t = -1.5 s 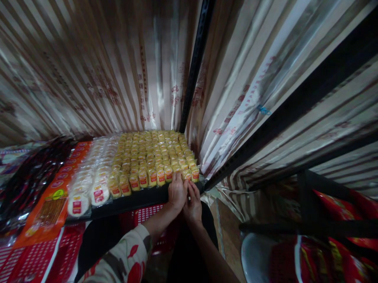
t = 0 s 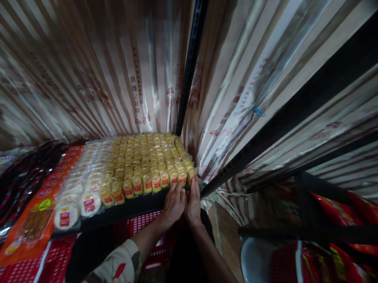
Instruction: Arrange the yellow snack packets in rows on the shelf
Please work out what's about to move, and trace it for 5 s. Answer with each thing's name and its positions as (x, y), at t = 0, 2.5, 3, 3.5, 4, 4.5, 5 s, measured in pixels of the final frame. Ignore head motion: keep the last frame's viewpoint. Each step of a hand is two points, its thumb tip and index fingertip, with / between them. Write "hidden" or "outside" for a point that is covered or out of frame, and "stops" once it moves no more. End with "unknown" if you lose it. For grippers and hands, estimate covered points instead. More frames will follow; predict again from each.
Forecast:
yellow snack packet with red label: hidden hidden hidden hidden (145, 242) (167, 222) (176, 191)

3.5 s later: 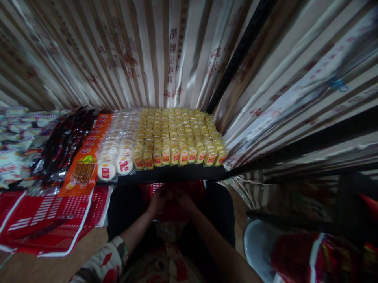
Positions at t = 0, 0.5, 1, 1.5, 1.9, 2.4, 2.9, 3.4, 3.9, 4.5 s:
yellow snack packet with red label: hidden (173, 203) (196, 192) (207, 168) (207, 164) (207, 162) stops
left hand: (170, 194)/(170, 191) (166, 199)/(170, 199) (190, 186)/(194, 177) (205, 169)/(208, 158) (206, 165)/(209, 156) (204, 163)/(209, 153) (201, 150)/(206, 146) (206, 136)/(208, 136) (205, 132)/(207, 135) (207, 140)/(213, 138)
right hand: (174, 193)/(169, 188) (181, 208)/(178, 193) (196, 198)/(196, 186) (209, 175)/(210, 165) (211, 172)/(212, 164) (213, 169)/(212, 159) (209, 166)/(216, 157) stops

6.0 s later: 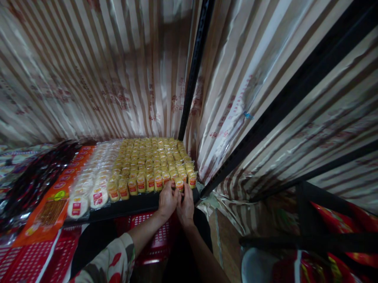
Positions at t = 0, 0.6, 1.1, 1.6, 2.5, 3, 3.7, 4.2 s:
left hand: (176, 189)/(175, 184) (181, 187)/(182, 186) (181, 185)/(182, 187) (179, 190)/(183, 188) (212, 279)/(214, 259) (160, 222)/(164, 212) (140, 182)/(138, 171) (141, 181)/(140, 171)
right hand: (181, 193)/(184, 181) (182, 199)/(185, 187) (181, 197)/(186, 184) (181, 196)/(186, 184) (171, 212)/(169, 212) (156, 216)/(152, 212) (147, 156)/(150, 148) (147, 153)/(149, 146)

